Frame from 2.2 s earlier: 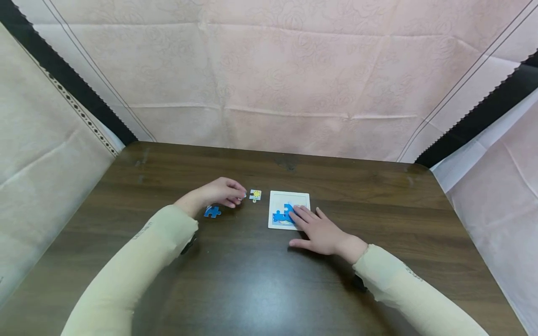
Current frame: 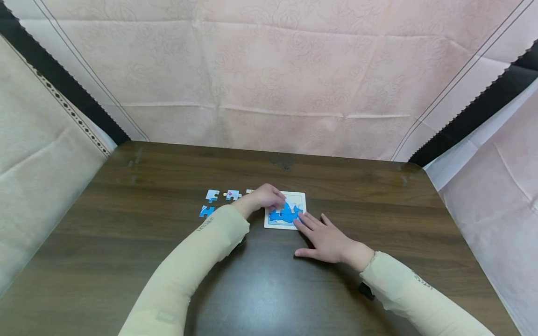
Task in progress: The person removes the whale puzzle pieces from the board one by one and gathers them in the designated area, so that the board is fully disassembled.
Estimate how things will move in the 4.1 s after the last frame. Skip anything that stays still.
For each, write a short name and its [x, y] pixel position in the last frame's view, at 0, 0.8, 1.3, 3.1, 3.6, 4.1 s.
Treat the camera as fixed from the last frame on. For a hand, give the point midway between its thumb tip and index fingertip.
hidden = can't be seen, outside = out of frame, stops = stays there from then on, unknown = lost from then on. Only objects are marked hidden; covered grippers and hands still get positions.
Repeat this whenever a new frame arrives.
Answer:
blue whale-body puzzle piece with a pale corner: [286, 210] [285, 210] [285, 209] [248, 207] [236, 212] [230, 213]
left hand: [284, 202] [284, 203] [284, 201] [245, 199] [233, 203] [228, 205]

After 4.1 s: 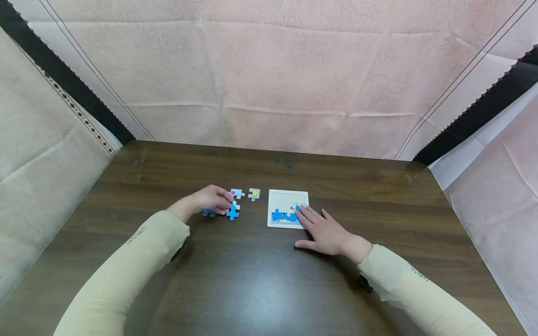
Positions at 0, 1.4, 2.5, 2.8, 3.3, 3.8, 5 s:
light blue whale-tail puzzle piece: [298, 207] [298, 207] [298, 207] [298, 207] [298, 207] [299, 208] [288, 200]
left hand: [231, 204] [232, 195] [286, 201] [288, 201] [291, 201] [295, 203] [283, 195]

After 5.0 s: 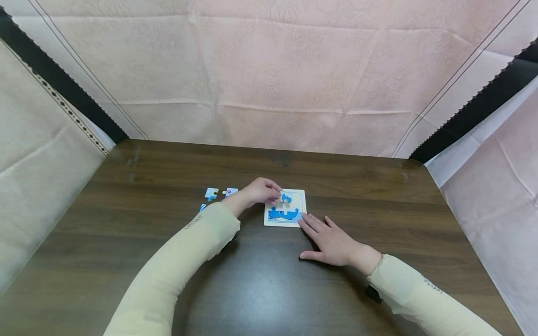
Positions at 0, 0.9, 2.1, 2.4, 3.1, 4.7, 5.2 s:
light blue whale-tail puzzle piece: [285, 199] [263, 199] [248, 209] stops
left hand: [280, 194] [258, 195] [243, 204] [242, 203] [256, 201] [275, 200] [276, 202]

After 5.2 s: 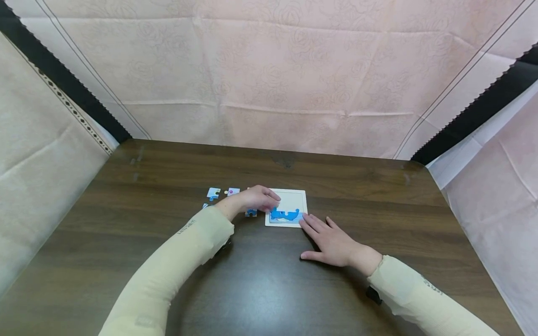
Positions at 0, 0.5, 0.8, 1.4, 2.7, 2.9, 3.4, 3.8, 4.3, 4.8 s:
blue whale-head corner puzzle piece: [275, 216] [275, 217] [276, 217] [277, 217] [264, 213] [260, 211] [245, 211] [235, 212] [221, 216] [211, 219]
left hand: [278, 203] [277, 208] [276, 210] [275, 211] [263, 208] [258, 207] [243, 205] [233, 206] [220, 209] [209, 213]

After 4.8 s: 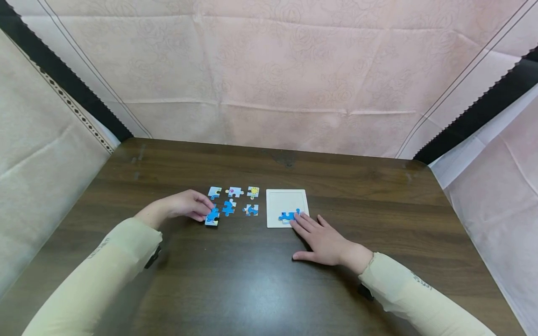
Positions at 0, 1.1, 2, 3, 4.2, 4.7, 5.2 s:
blue and white whale-belly puzzle piece: [287, 217] [287, 217] [287, 217] [287, 217] [291, 215] [282, 214] [271, 213]
left hand: [210, 212] [204, 212] [258, 208] [279, 212] [286, 214] [279, 210] [267, 208]

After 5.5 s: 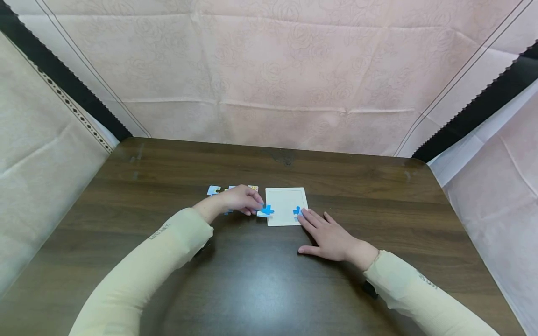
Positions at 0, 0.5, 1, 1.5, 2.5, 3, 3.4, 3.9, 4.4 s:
blue and white whale-belly puzzle piece: [265, 212] [255, 212] [243, 215] [237, 221] [227, 222] [229, 223] [229, 223] hidden hidden
left hand: [261, 207] [250, 207] [238, 210] [231, 217] [222, 214] [227, 208] [255, 206] [284, 206] [290, 205]

